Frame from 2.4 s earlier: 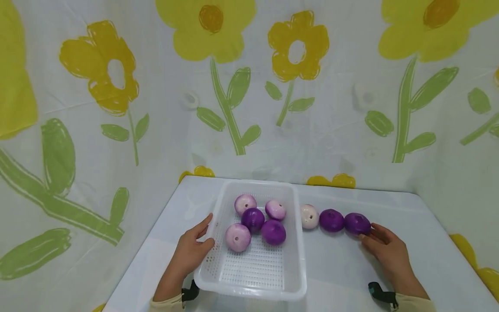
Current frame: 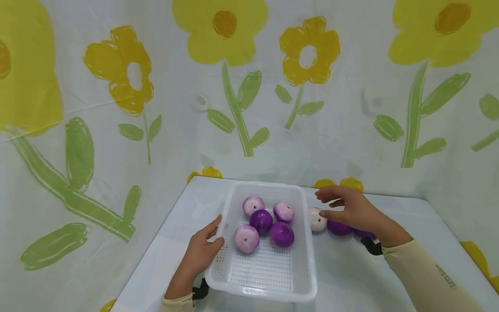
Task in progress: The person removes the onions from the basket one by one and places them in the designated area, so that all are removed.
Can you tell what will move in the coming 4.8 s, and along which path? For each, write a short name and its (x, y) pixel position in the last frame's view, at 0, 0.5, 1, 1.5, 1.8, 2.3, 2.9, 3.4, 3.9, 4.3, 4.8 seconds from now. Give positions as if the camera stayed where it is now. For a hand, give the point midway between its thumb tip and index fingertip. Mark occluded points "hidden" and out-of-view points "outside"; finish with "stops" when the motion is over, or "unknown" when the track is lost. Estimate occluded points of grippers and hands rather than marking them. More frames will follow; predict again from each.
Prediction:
pale pink onion: (246, 239) (246, 239) (246, 239) (246, 239) (246, 241) (246, 244) (244, 248) (243, 249) (241, 242) (254, 236) (279, 236)
right hand: (318, 207) (280, 211) (256, 228) (244, 238) (243, 242) (241, 247) (239, 251) (238, 251) (237, 242) (252, 236) (281, 236)

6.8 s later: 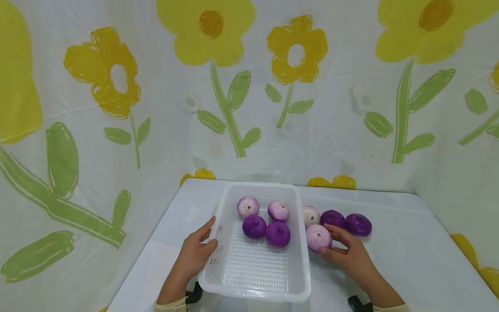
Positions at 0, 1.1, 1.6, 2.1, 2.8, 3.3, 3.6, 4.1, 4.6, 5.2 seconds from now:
pale pink onion: (318, 238) (316, 241) (315, 242) (316, 242) (317, 242) (317, 242) (310, 244) stops
right hand: (321, 238) (319, 244) (320, 245) (319, 246) (319, 245) (320, 244) (325, 243) (323, 230) (290, 214) (262, 207)

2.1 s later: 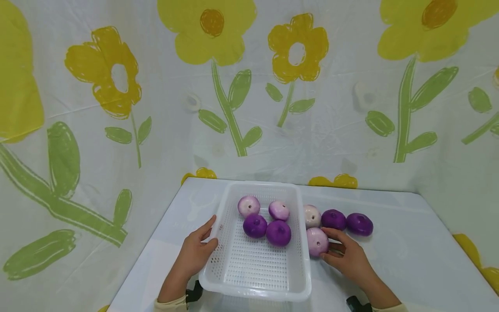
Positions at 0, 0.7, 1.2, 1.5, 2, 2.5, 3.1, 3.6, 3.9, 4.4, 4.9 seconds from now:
right hand: (320, 245) (320, 245) (321, 244) (325, 242) (323, 230) (290, 213) (263, 206) (255, 220) (252, 223) (253, 228) (251, 232)

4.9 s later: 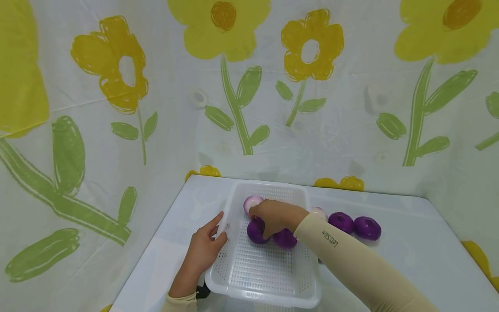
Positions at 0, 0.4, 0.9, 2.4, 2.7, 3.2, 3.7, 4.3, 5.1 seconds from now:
dark purple onion: (258, 231) (259, 232) (259, 225) (327, 231) (347, 239) (359, 248) (359, 247) (358, 251) (357, 252)
right hand: (258, 234) (256, 234) (255, 228) (329, 230) (348, 236) (361, 246) (361, 244) (358, 248) (357, 249)

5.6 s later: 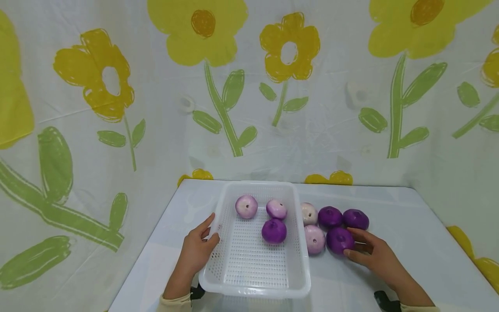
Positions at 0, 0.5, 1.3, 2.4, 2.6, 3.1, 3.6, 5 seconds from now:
right hand: (345, 240) (344, 240) (357, 242) (293, 214) (276, 213) (264, 223) (267, 233) (261, 242)

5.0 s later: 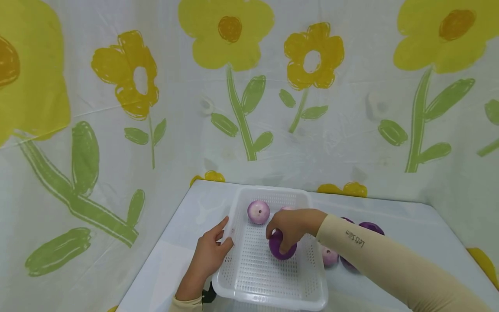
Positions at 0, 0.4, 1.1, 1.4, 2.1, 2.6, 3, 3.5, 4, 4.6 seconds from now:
bright purple onion: (282, 245) (282, 238) (303, 228) (321, 227) (367, 240) (388, 250) (394, 256) (385, 260) (383, 260) (379, 260)
right hand: (274, 248) (274, 237) (299, 225) (321, 225) (373, 238) (393, 248) (398, 255) (392, 258) (386, 257) (384, 260)

